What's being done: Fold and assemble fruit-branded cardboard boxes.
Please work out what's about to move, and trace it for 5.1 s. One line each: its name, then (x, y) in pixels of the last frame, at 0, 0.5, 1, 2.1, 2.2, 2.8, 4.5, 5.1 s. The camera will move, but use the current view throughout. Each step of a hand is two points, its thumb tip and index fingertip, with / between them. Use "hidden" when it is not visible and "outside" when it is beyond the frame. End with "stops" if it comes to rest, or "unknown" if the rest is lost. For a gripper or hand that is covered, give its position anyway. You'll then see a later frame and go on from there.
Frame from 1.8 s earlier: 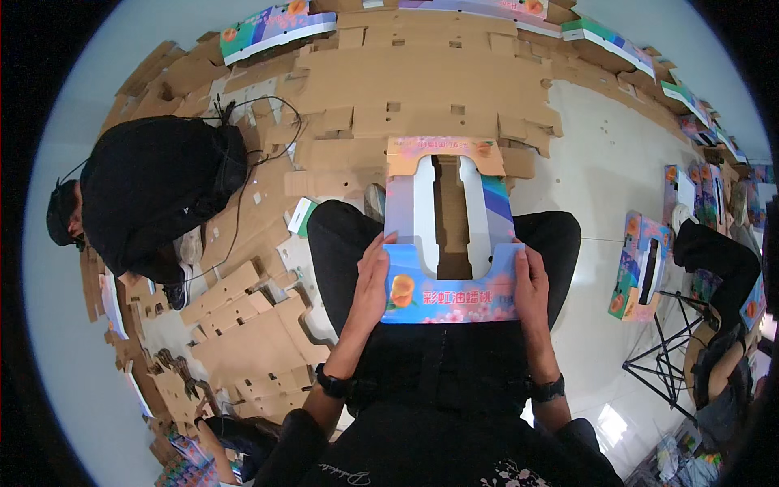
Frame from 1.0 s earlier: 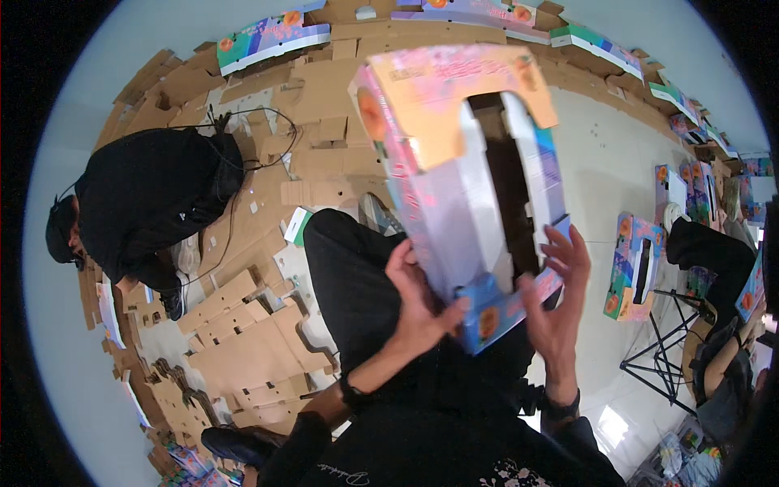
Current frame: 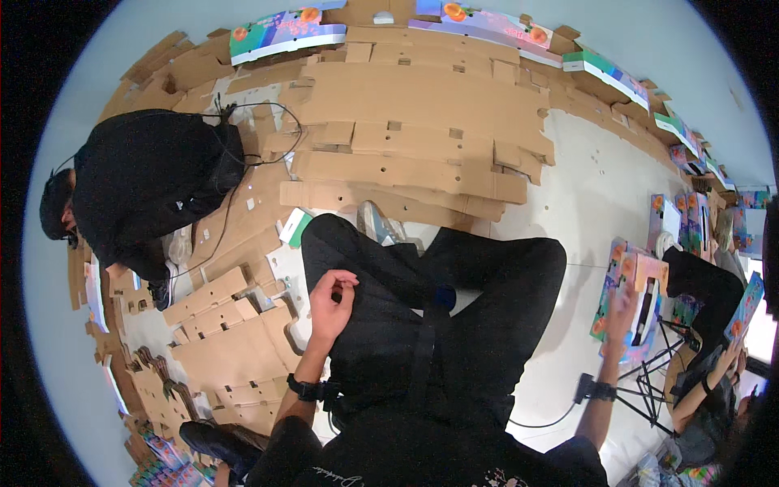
peach-print cardboard box blank: (420, 128) (420, 128) (418, 128) (415, 169) (413, 165) (409, 138) (405, 203) (417, 141)
left hand: (348, 282)/(352, 277) (345, 278)/(348, 274) (344, 277)/(347, 274) (336, 214)/(321, 196) (335, 210)/(320, 191) (297, 177)/(301, 147) (267, 262)/(258, 241) (285, 185)/(283, 173)
right hand: (614, 292)/(632, 284) (513, 195)/(533, 189) (493, 178)/(499, 182) (391, 309)/(376, 306) (391, 310)/(375, 307) (513, 280)/(495, 263) (492, 293)/(485, 273) (502, 173)/(495, 169)

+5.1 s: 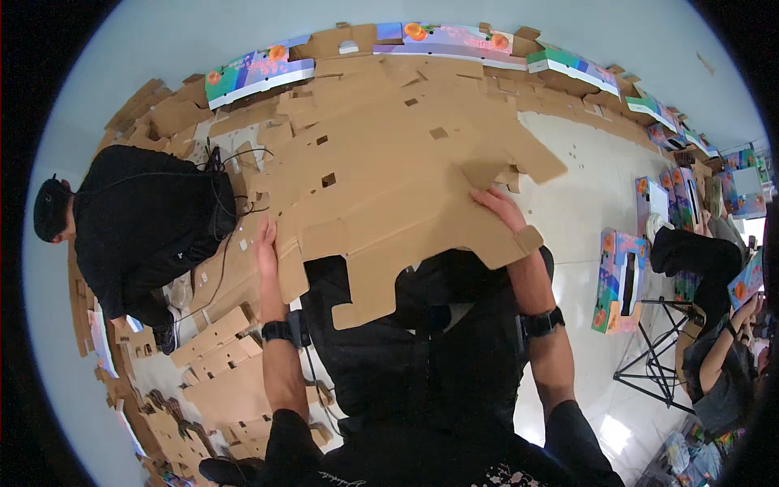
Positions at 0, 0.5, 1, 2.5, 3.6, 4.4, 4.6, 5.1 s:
peach-print cardboard box blank: (389, 170) (371, 201) (342, 230) (439, 257) (428, 285) (421, 277) (423, 277) (427, 280)
left hand: (273, 225)/(270, 213) (269, 289)/(266, 279) (240, 318)/(234, 305) (391, 368)/(383, 333) (397, 395)/(386, 355) (335, 370)/(295, 325) (362, 367)/(310, 321) (376, 376)/(396, 343)
right hand: (475, 189)/(469, 185) (454, 205)/(444, 196) (417, 281)/(411, 262) (514, 360)/(514, 334) (552, 352)/(558, 316) (515, 341)/(538, 298) (512, 340)/(537, 298) (507, 357)/(497, 325)

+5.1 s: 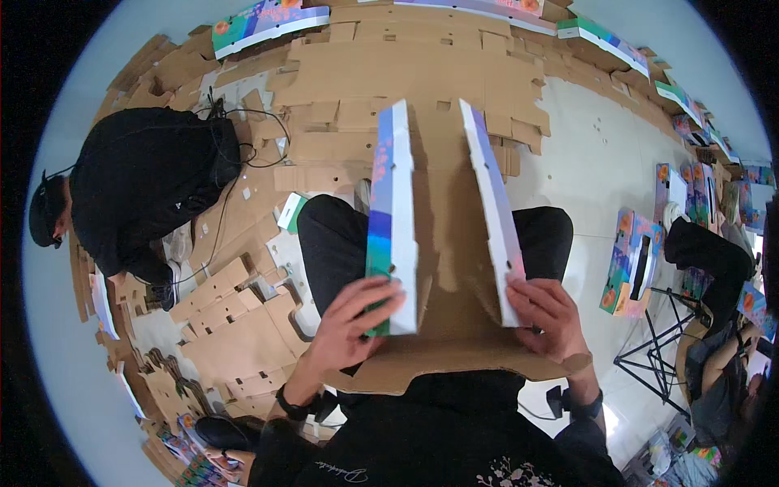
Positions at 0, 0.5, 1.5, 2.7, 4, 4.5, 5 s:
peach-print cardboard box blank: (442, 231) (444, 243) (443, 230) (441, 229) (434, 262) (403, 225) (396, 130)
left hand: (378, 335)/(403, 299) (370, 358)/(404, 317) (370, 264)/(374, 245) (373, 255)/(371, 231) (289, 319)/(269, 182) (260, 201)/(276, 160) (249, 203)/(271, 140)
right hand: (520, 325)/(515, 288) (519, 354)/(497, 316) (515, 266)/(510, 252) (507, 260)/(502, 246) (549, 335)/(569, 247) (594, 259)/(627, 211) (459, 314)/(450, 297)

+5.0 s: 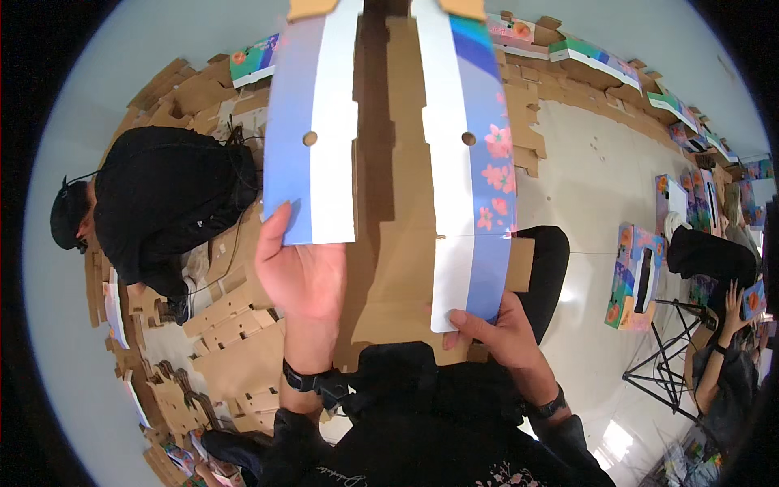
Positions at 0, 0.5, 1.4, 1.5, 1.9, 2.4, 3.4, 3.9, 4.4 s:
peach-print cardboard box blank: (392, 158) (429, 196) (445, 216) (446, 223) (445, 226) (446, 218) (440, 269) stops
left hand: (274, 215)/(292, 166) (356, 244)/(359, 207) (393, 249)/(403, 231) (399, 262)/(410, 251) (375, 316)/(360, 286) (372, 305)/(357, 282) (394, 363)/(359, 297) (385, 335)/(378, 284) (377, 330)/(366, 279)
right hand: (452, 317)/(445, 303) (458, 273)/(451, 254) (480, 262)/(476, 246) (483, 284)/(477, 268) (540, 311)/(546, 296) (519, 318)/(531, 291) (496, 362)/(511, 330) (499, 340)/(499, 309) (506, 337)/(502, 297)

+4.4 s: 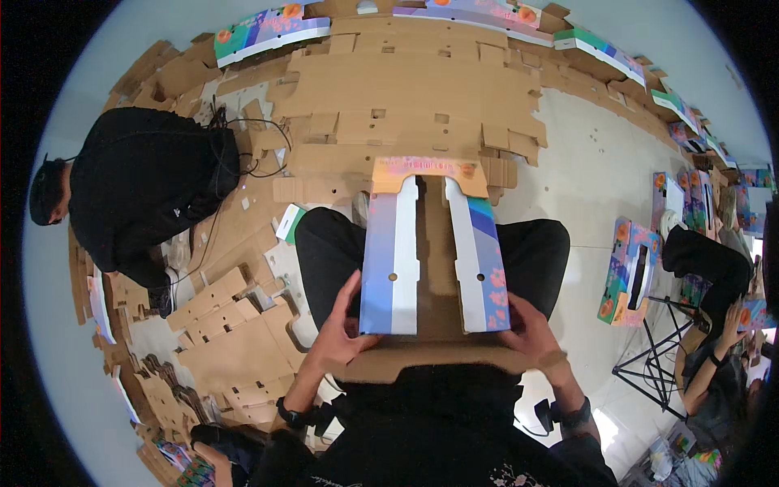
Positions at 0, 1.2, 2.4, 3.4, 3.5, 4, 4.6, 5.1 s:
peach-print cardboard box blank: (435, 258) (434, 251) (449, 244) (585, 285) (582, 284) (592, 279) (616, 268) (616, 268)
left hand: (368, 329)/(355, 274) (373, 273)/(370, 250) (392, 278)/(379, 250) (358, 278)/(358, 267) (362, 277)/(362, 267) (363, 278)/(365, 268) (365, 276)/(365, 265) (362, 272)/(363, 261)
right hand: (504, 337)/(501, 295) (505, 276)/(502, 257) (523, 281)/(532, 247) (574, 320)/(602, 300) (579, 314)/(599, 300) (581, 298)/(602, 292) (568, 238)/(573, 223) (502, 175)/(526, 167)

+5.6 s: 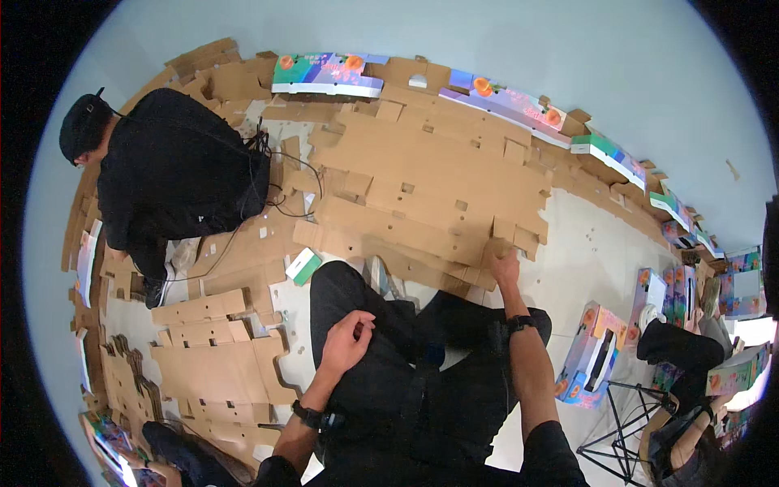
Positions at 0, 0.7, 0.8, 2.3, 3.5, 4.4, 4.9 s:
peach-print cardboard box blank: (432, 195) (456, 220) (452, 227) (423, 335) (422, 338) (435, 338) (437, 348)
left hand: (368, 326)/(371, 319) (385, 343)/(387, 325) (392, 348)/(393, 327) (289, 431)/(279, 400) (299, 406)/(299, 373) (361, 418)/(404, 390) (350, 435)/(399, 400)
right hand: (497, 250)/(511, 245) (461, 345)/(452, 329) (443, 356)/(434, 339) (552, 409)/(563, 393) (523, 416)/(528, 392) (489, 424)/(478, 385) (483, 453)/(474, 402)

